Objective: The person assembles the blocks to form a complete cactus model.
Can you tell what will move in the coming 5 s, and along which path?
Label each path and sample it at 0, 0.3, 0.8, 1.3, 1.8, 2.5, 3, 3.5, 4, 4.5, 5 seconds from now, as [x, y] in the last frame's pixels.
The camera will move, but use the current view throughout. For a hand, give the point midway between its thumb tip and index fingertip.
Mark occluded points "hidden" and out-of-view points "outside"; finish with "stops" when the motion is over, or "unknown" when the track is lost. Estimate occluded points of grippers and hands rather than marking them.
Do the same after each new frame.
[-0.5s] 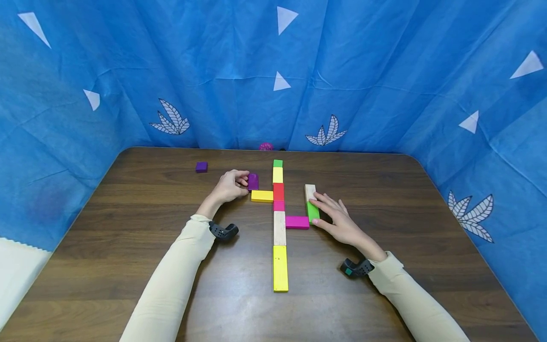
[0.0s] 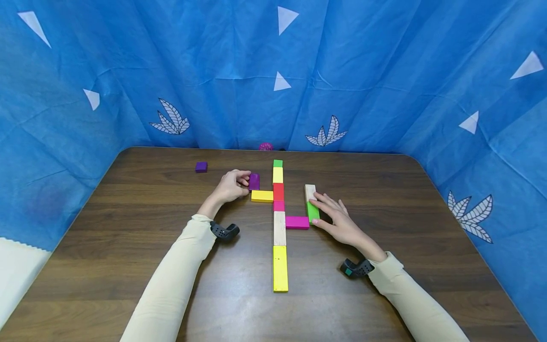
small purple square block: [202, 167] [202, 167] [202, 167] [202, 167] [203, 167] [203, 167] [204, 166] [215, 162] [242, 162] [253, 166] [254, 169]
left hand: [248, 183] [248, 182] [233, 174] [193, 163] [194, 165] [195, 167] [195, 164] [209, 159] [236, 160] [247, 164] [248, 167]

